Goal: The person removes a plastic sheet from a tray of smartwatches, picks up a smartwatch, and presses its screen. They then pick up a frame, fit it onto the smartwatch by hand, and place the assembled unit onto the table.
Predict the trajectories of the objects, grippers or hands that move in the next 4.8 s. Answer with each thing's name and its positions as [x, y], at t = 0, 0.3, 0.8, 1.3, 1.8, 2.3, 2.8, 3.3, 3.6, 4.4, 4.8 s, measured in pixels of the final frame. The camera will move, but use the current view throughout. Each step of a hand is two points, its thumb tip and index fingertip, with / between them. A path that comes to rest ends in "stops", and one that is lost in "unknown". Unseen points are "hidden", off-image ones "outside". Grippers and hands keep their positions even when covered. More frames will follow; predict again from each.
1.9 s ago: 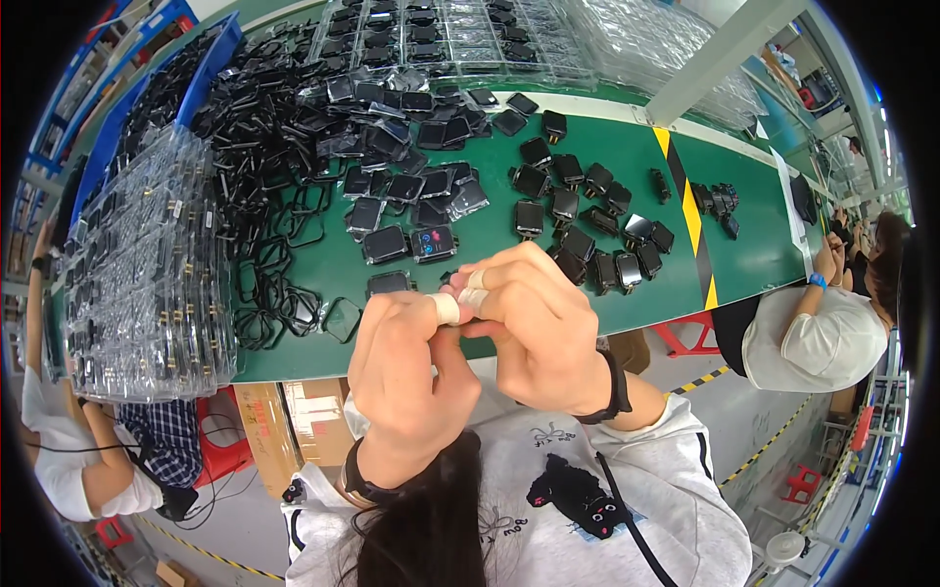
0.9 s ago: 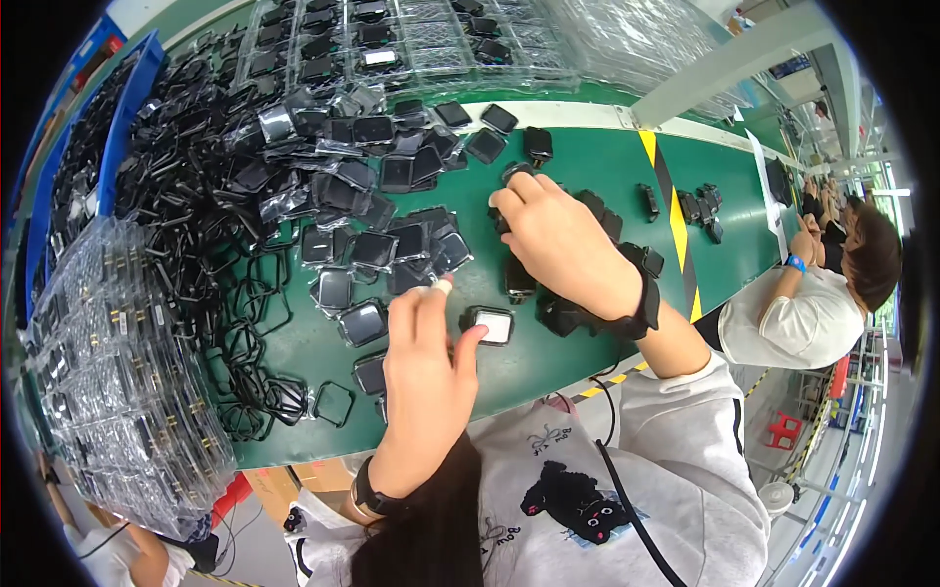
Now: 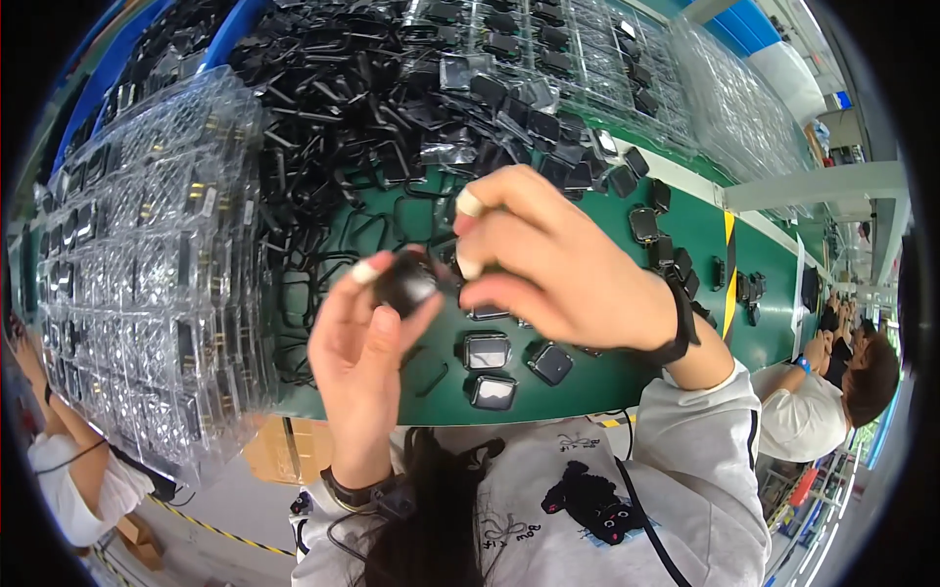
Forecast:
black smartwatch: [407, 283] [519, 304] [513, 286] [520, 282] [569, 307] [577, 326] [592, 340] [584, 297] stops
black smartwatch: [644, 232] [644, 232] [644, 232] [644, 232] [644, 232] [644, 232] [644, 232] [623, 248] [437, 289] [502, 323] [531, 319]
black watch frame: [445, 271] [524, 309] [511, 284] [519, 280] [568, 307] [578, 326] [595, 339] hidden hidden hidden hidden
dark watch screen cover: hidden hidden [574, 153] [599, 317] [571, 311] [578, 329] [594, 343] hidden hidden hidden hidden
left hand: [394, 306]/[374, 251] [502, 318]/[500, 266] [501, 295]/[494, 249] [502, 294]/[499, 244] [562, 348]/[563, 268] [567, 345]/[566, 296] [584, 339]/[586, 322] [578, 293]/[562, 248] [446, 313]/[429, 251] [509, 336]/[509, 274] [527, 340]/[521, 279]
right hand: [470, 297]/[470, 267] [524, 327]/[527, 296] [572, 159]/[567, 142] [619, 331]/[624, 337] [597, 328]/[607, 300] [584, 350]/[597, 311] [583, 368]/[604, 317] [626, 267]/[631, 223] [523, 237]/[511, 206] [502, 310]/[493, 282] [536, 279]/[527, 247]

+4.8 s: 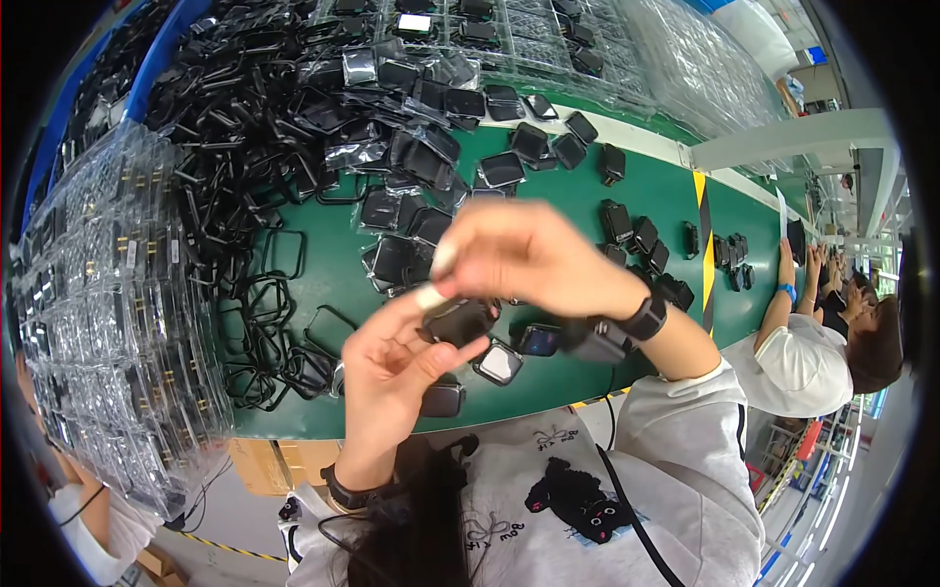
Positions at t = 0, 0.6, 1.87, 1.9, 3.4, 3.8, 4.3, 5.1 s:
black smartwatch: [528, 286] [528, 286] hidden hidden [543, 289] [571, 340] [578, 358] [585, 418]
black smartwatch: [460, 321] [427, 300] [485, 333] [490, 337] [573, 231] stops
black watch frame: [460, 321] [426, 297] [485, 333] [490, 337] [574, 232] [583, 229] stops
dark watch screen cover: hidden [529, 341] [485, 337] [490, 339] [574, 232] [583, 229] stops
left hand: [458, 345]/[447, 278] [423, 328]/[401, 254] [487, 353]/[467, 293] [487, 352]/[468, 296] [513, 302]/[534, 266] [544, 342]/[560, 319] [546, 362]/[563, 342] [565, 427]/[565, 407]
right hand: [463, 276]/[449, 243] [556, 369]/[585, 369] [499, 353]/[502, 312] [499, 356]/[504, 315] [583, 219]/[586, 200] [581, 351]/[611, 327] [588, 377]/[616, 360] [595, 417]/[611, 404]

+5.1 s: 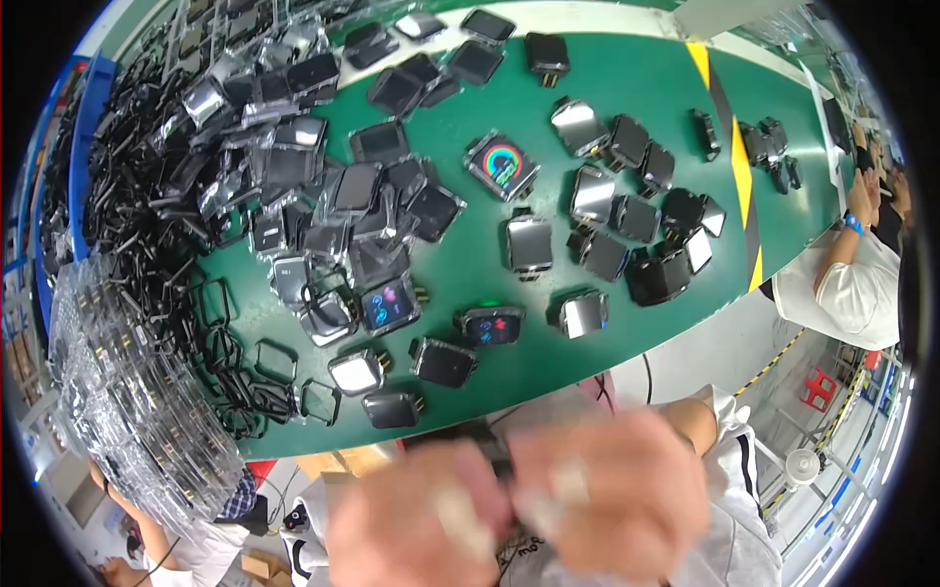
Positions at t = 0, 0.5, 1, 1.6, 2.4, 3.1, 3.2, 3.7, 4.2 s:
black smartwatch: [496, 462] [475, 258] hidden hidden hidden hidden hidden hidden hidden
black smartwatch: [579, 126] [559, 127] [438, 294] [274, 350] [285, 362] [243, 368] [250, 360] [302, 364] [322, 354]
black watch frame: hidden hidden hidden [293, 299] [271, 370] [235, 373] [240, 366] [279, 380] [302, 368]
dark watch screen cover: hidden hidden hidden hidden hidden [280, 367] [309, 420] [335, 424] [343, 412]
left hand: [488, 462]/[463, 451] [465, 254]/[445, 217] [367, 317]/[367, 235] [262, 386]/[242, 333] [282, 391]/[244, 353] [245, 390]/[212, 354] [252, 392]/[215, 352] [306, 419]/[243, 356] [335, 418]/[264, 351]
right hand: [518, 457]/[529, 448] [540, 152]/[530, 101] [445, 285]/[379, 237] [342, 338]/[323, 330] [296, 348]/[254, 340] [315, 350]/[282, 369] [343, 410]/[319, 444] [370, 430]/[387, 448] [401, 413]/[414, 437]

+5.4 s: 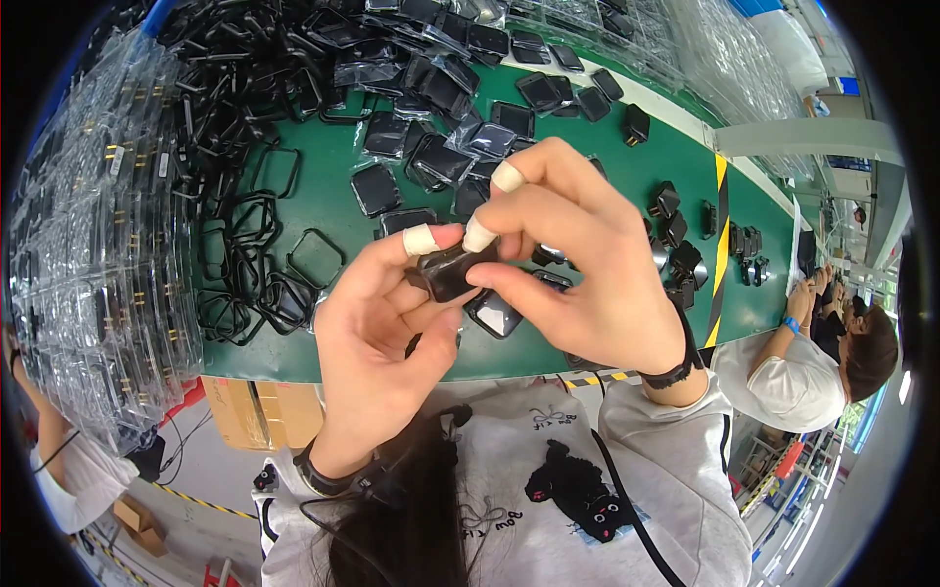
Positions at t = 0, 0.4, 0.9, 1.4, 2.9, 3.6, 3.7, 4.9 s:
black smartwatch: hidden hidden [555, 234] [555, 234] [377, 310] [359, 240] [371, 226] [481, 271]
black smartwatch: [457, 270] [496, 310] [520, 352] [546, 369] hidden [494, 239] stops
black watch frame: [457, 270] [509, 310] [555, 350] [574, 366] hidden hidden hidden hidden
dark watch screen cover: [458, 273] [509, 313] [554, 353] [573, 367] hidden hidden hidden hidden
dark watch screen cover: hidden hidden hidden hidden hidden [467, 180] [467, 198] [488, 277]
left hand: [450, 313]/[443, 225] [485, 318]/[484, 283] [545, 350]/[544, 332] [558, 362]/[564, 343] [384, 338]/[366, 262] [344, 258]/[335, 201] [358, 246]/[346, 190] [481, 317]/[471, 221]
right hand: [484, 279]/[480, 224] [506, 343]/[529, 294] [546, 379]/[574, 342] [562, 388]/[588, 357] [387, 305]/[387, 257] [472, 206]/[440, 154] [477, 204]/[446, 162] [514, 277]/[516, 247]

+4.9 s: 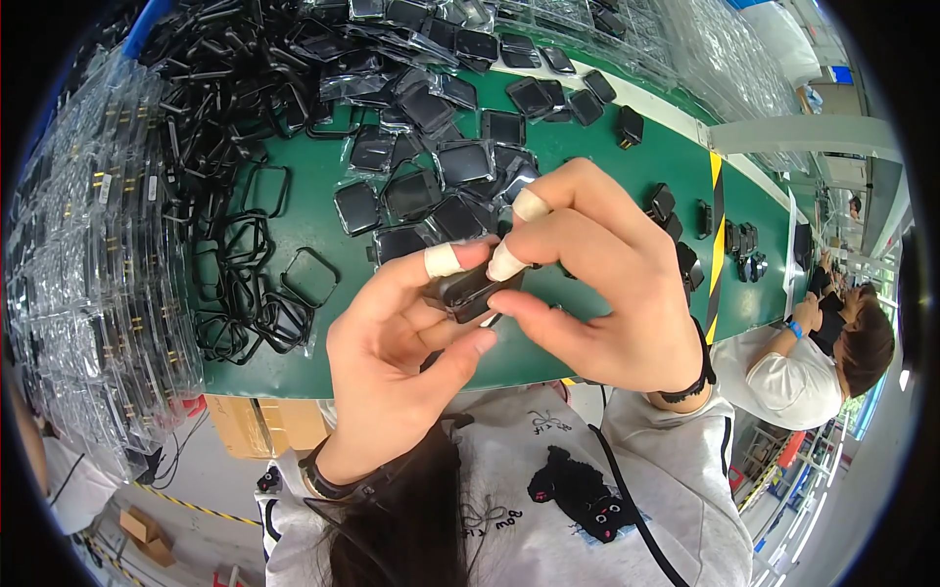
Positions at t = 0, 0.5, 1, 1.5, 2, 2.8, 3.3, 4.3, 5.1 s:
black smartwatch: [473, 289] [495, 337] [541, 341] [547, 374] [518, 366] hidden hidden [518, 338] [518, 338]
black smartwatch: [586, 249] [586, 249] [586, 249] [586, 249] [586, 249] [232, 334] [329, 296] [349, 276] [393, 261]
black watch frame: [308, 276] [308, 276] [308, 276] [308, 276] [308, 276] [307, 282] [313, 293] [350, 273] [392, 258]
dark watch screen cover: [480, 295] [496, 339] [536, 343] [540, 376] hidden hidden hidden hidden hidden
dark watch screen cover: hidden hidden hidden hidden hidden hidden hidden [469, 86] [479, 297]
left hand: [475, 333]/[462, 239] [483, 328]/[473, 300] [539, 360]/[533, 325] [514, 385]/[527, 350] [509, 367]/[529, 333] [218, 359]/[238, 288] [306, 332]/[300, 252] [314, 303]/[319, 223] [401, 307]/[371, 208]
right hand: [507, 293]/[507, 266] [498, 353]/[513, 308] [529, 371]/[551, 331] [542, 399]/[558, 363] [516, 382]/[525, 345] [367, 299]/[345, 272] [367, 292]/[348, 262] [469, 93]/[477, 73] [527, 318]/[556, 310]

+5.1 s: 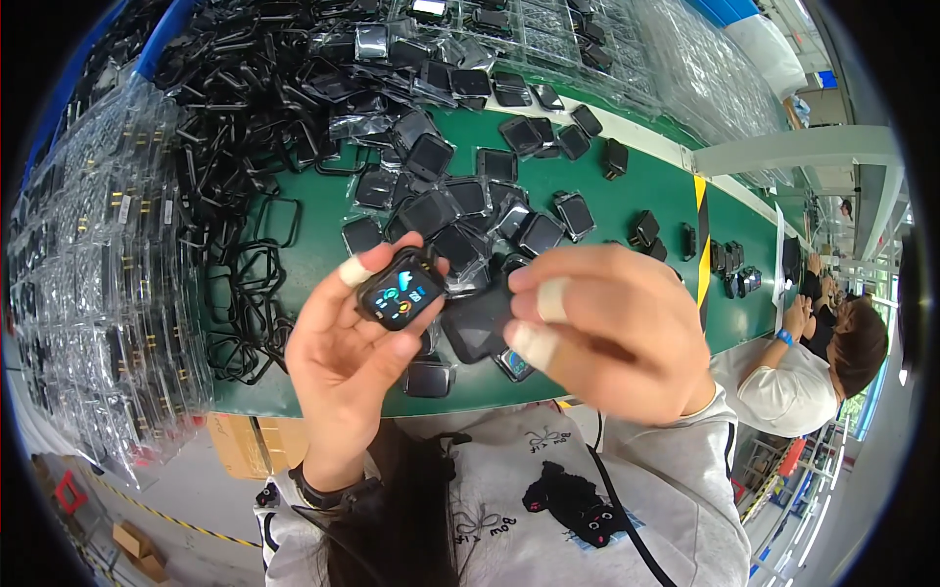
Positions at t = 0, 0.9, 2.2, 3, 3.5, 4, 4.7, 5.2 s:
black smartwatch: hidden hidden hidden [336, 335] [353, 285] [380, 319] [329, 300] [410, 318]
black smartwatch: [401, 291] [476, 352] [578, 352] hidden hidden hidden hidden hidden
black watch frame: [401, 288] [480, 355] [590, 353] hidden hidden hidden hidden hidden
black watch frame: hidden hidden hidden hidden [370, 236] [378, 309] [327, 297] [407, 315]
dark watch screen cover: [479, 323] [480, 356] [580, 354] hidden hidden hidden hidden hidden
dark watch screen cover: hidden hidden hidden hidden hidden hidden [422, 319] [451, 362]
left hand: [409, 332]/[381, 242] [462, 350]/[462, 323] [564, 358]/[580, 327] [330, 355]/[329, 292] [320, 295]/[341, 249] [373, 344]/[363, 285] [332, 326]/[301, 269] [410, 363]/[378, 270]
right hand: [521, 341]/[546, 333] [483, 375]/[502, 333] [581, 367]/[594, 336] [421, 233]/[405, 207] [409, 234]/[411, 227] [397, 310]/[390, 270] [433, 357]/[403, 294] [483, 357]/[471, 359]

